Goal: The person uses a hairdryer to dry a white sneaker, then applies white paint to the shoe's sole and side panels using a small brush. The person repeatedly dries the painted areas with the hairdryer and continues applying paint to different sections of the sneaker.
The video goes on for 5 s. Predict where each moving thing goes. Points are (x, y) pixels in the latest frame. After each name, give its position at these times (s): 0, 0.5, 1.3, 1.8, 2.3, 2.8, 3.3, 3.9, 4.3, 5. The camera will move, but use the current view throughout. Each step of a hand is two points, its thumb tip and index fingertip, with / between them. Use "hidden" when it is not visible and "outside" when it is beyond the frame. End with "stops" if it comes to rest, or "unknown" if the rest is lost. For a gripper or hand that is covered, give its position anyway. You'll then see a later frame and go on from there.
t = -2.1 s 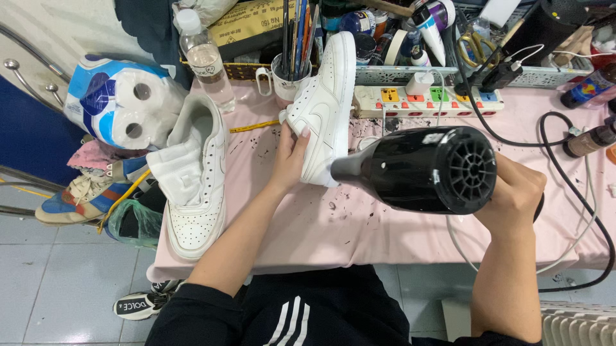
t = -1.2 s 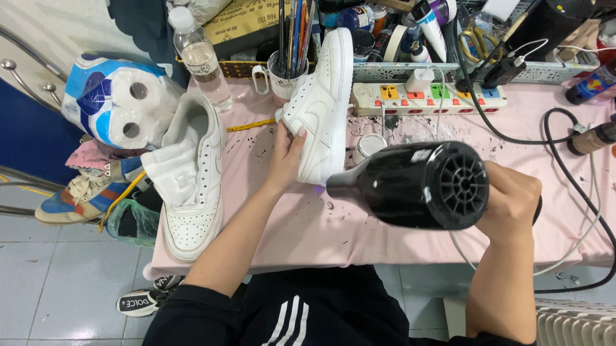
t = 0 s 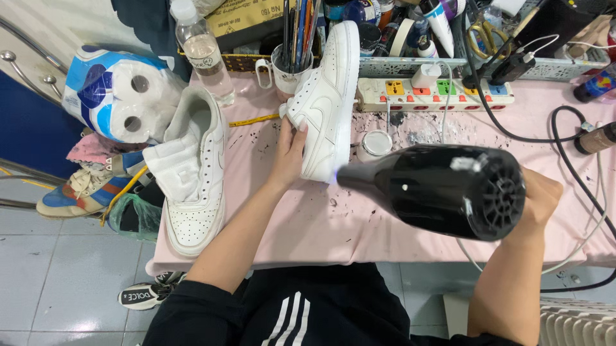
black hairdryer: (441, 189) (459, 180) (472, 163) (462, 148) (459, 136) (469, 130) (493, 101) (473, 104) (481, 65) (507, 35)
right hand: (491, 182)/(498, 175) (499, 175)/(507, 170) (510, 150)/(524, 139) (478, 154)/(495, 144) (471, 162)/(492, 152) (475, 164)/(500, 148) (499, 127)/(522, 123) (482, 124)/(508, 117) (493, 108)/(515, 90) (506, 98)/(532, 69)

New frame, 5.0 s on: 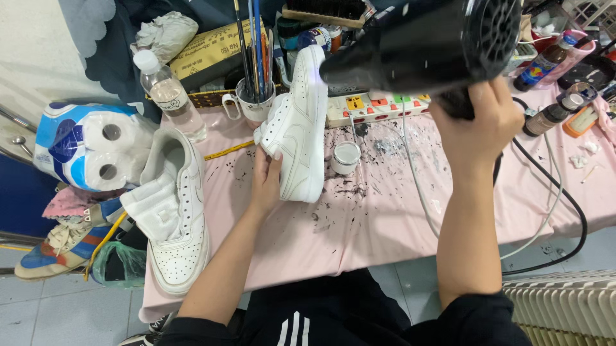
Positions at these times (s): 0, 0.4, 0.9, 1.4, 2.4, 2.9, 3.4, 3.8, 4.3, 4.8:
black hairdryer: (431, 50) (423, 82) (420, 131) (450, 89) (385, 81) (380, 51) (378, 52) (377, 51) (388, 126) (389, 172)
right hand: (444, 102)/(457, 75) (440, 130)/(455, 106) (434, 142)/(445, 139) (432, 165)/(442, 144) (381, 156)/(395, 124) (373, 117)/(400, 78) (372, 126)/(402, 75) (373, 125)/(401, 74) (384, 208)/(401, 171) (396, 243)/(404, 216)

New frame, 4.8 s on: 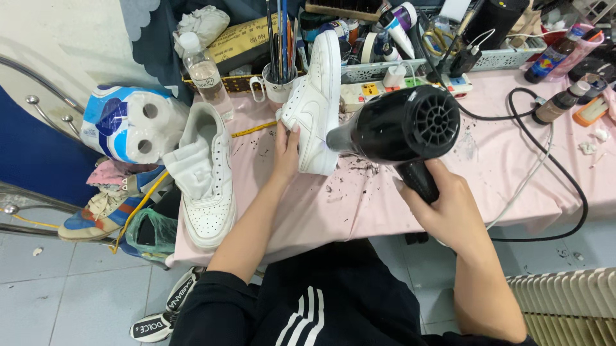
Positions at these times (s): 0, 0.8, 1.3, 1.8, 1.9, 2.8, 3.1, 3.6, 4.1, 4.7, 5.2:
white sneaker: (316, 106) (315, 103) (314, 102) (317, 101) (318, 102) (312, 122) stops
black hairdryer: (399, 126) (420, 139) (435, 122) (446, 132) (444, 138) (462, 104) (456, 89) (461, 77) (463, 65) (441, 104) (412, 142)
left hand: (297, 126)/(292, 108) (294, 126)/(288, 109) (295, 125)/(289, 106) (295, 125)/(289, 105) (292, 122)/(287, 103) (287, 129)/(286, 114) stops
right hand: (403, 188)/(411, 165) (444, 177)/(445, 163) (445, 156)/(451, 135) (451, 162)/(461, 130) (450, 169)/(456, 137) (452, 137)/(460, 120) (445, 129)/(450, 116) (455, 124)/(459, 110) (455, 110)/(461, 102) (440, 141)/(444, 123) (419, 170)/(424, 143)

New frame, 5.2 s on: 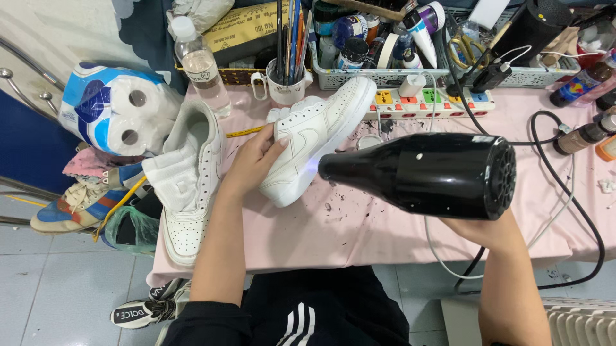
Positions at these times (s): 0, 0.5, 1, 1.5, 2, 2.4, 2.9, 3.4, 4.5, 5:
black hairdryer: (428, 174) (433, 174) (442, 177) (487, 129) (488, 121) (484, 96) (464, 112) (489, 91) (445, 143) (454, 95)
right hand: (432, 206)/(442, 179) (438, 212)/(450, 182) (443, 211)/(453, 186) (471, 168)/(480, 157) (473, 167)/(481, 152) (470, 152)/(480, 136) (459, 165)/(463, 148) (477, 145)/(484, 133) (448, 183)/(462, 155) (454, 140)/(478, 126)

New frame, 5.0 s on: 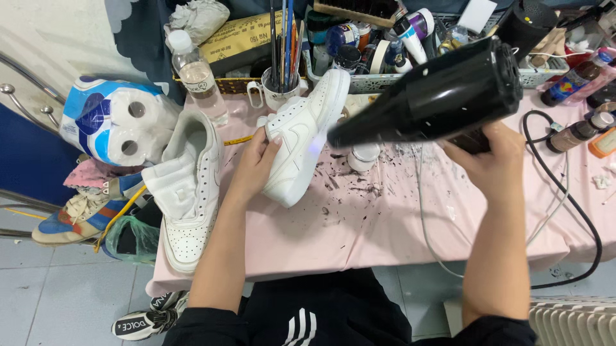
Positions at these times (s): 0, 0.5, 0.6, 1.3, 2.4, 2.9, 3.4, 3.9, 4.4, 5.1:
black hairdryer: (438, 98) (439, 70) (439, 72) (436, 71) (423, 106) (426, 98) (435, 81) (424, 98) (417, 121) (450, 85)
right hand: (440, 141)/(462, 127) (436, 101)/(453, 97) (436, 104)/(453, 98) (432, 104)/(442, 99) (426, 137)/(435, 127) (428, 129)/(440, 122) (426, 107)/(443, 104) (426, 127)/(436, 120) (416, 143)/(430, 129) (437, 111)/(450, 108)

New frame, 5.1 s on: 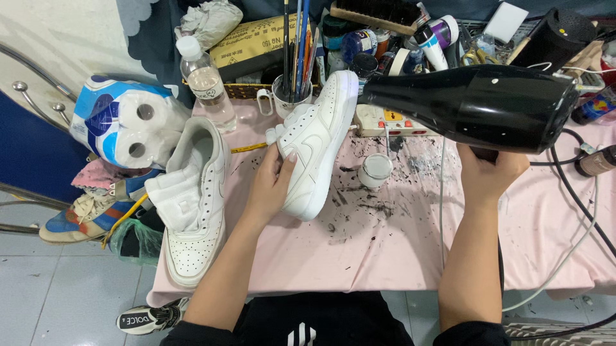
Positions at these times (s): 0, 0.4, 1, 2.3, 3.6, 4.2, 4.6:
white sneaker: (315, 144) (310, 144) (273, 185) (276, 196) (311, 184) (320, 164) (321, 169)
black hairdryer: (476, 106) (459, 113) (409, 161) (426, 145) (464, 153) stops
left hand: (293, 156)/(289, 137) (289, 157)/(287, 139) (247, 213)/(252, 191) (251, 223)/(255, 204) (280, 202)/(288, 186) (291, 201)/(291, 178) (291, 209)/(287, 183)
right hand: (460, 134)/(475, 132) (455, 149)/(471, 145) (426, 201)/(442, 179) (438, 195)/(457, 188) (480, 169)/(499, 161) (355, 194)/(356, 159) (342, 210)/(345, 167)

